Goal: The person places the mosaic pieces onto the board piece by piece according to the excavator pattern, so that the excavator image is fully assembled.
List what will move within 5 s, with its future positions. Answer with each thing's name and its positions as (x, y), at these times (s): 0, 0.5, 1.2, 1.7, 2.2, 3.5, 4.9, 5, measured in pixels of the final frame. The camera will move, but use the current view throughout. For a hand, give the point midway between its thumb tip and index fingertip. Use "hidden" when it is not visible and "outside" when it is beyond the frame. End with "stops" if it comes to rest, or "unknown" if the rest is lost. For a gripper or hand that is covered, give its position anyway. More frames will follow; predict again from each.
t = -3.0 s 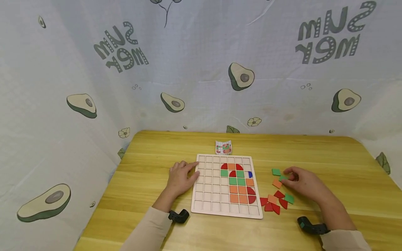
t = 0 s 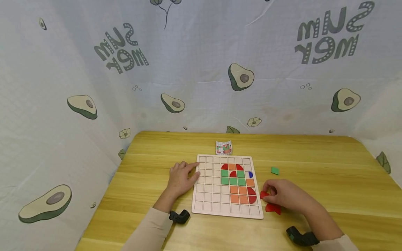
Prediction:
red quarter-circle tile: (264, 195) (263, 186) (264, 186) (244, 186) (225, 189) stops
red quarter-circle tile: (269, 208) (269, 208) (269, 208) (269, 208) (269, 208) (269, 208) (267, 196) (266, 196)
right hand: (272, 199) (271, 189) (273, 191) (253, 190) (234, 192) (252, 187) (277, 204) (274, 201)

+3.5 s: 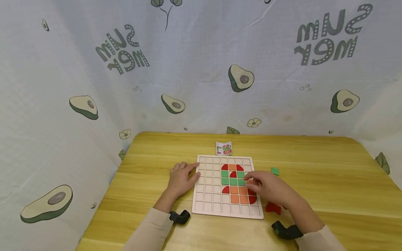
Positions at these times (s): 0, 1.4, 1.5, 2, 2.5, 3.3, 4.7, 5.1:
red quarter-circle tile: (269, 208) (267, 197) (266, 196) (270, 195) (270, 198) (238, 197) (226, 198) (226, 198)
right hand: (252, 187) (277, 204) (274, 202) (275, 199) (275, 201) (246, 202) (242, 200) (276, 184)

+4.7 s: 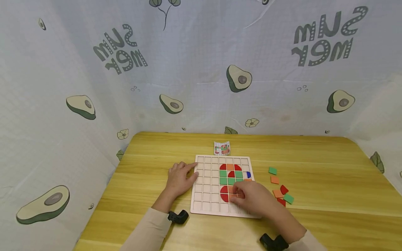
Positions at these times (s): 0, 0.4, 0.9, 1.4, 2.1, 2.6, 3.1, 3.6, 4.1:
orange square tile: (274, 180) (274, 180) (275, 179) (269, 179) (231, 174) (217, 173) stops
right hand: (240, 199) (274, 183) (284, 183) (278, 182) (241, 179) (226, 175) (226, 174) (255, 168) (281, 172)

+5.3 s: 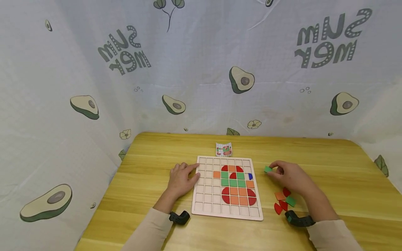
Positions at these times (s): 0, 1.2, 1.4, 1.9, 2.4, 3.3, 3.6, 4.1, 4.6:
green square tile: (268, 169) (223, 171) (217, 172) (208, 173) stops
red quarter-circle tile: (286, 192) (286, 192) (286, 192) (286, 192) (286, 192) (286, 192) (286, 192) (284, 191) (275, 186)
right hand: (276, 174) (230, 174) (224, 176) (217, 176) (219, 175) (268, 181) (285, 184) (293, 192) (285, 190)

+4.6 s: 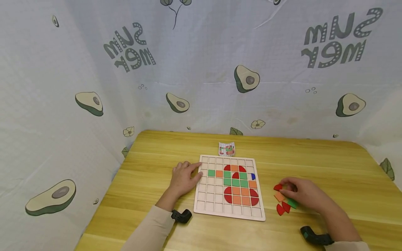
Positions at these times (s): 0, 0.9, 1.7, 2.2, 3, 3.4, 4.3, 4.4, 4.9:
red quarter-circle tile: (278, 187) (231, 180) (209, 176) (205, 174) stops
right hand: (288, 191) (241, 184) (217, 178) (213, 175) (236, 176) (263, 184) (294, 199) (297, 201) (305, 202)

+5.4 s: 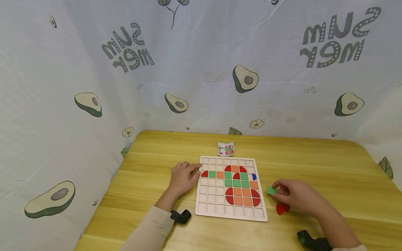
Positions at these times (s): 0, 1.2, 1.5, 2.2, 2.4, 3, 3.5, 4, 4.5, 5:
green square tile: (271, 190) (208, 182) (204, 181) stops
orange square tile: (278, 197) (278, 197) (278, 197) (278, 197) (278, 197) (278, 197) (278, 198) (275, 196) (267, 193) (251, 190)
right hand: (281, 196) (217, 186) (212, 184) (223, 181) (234, 182) (275, 187) (289, 198) (285, 200) (277, 198) (260, 195)

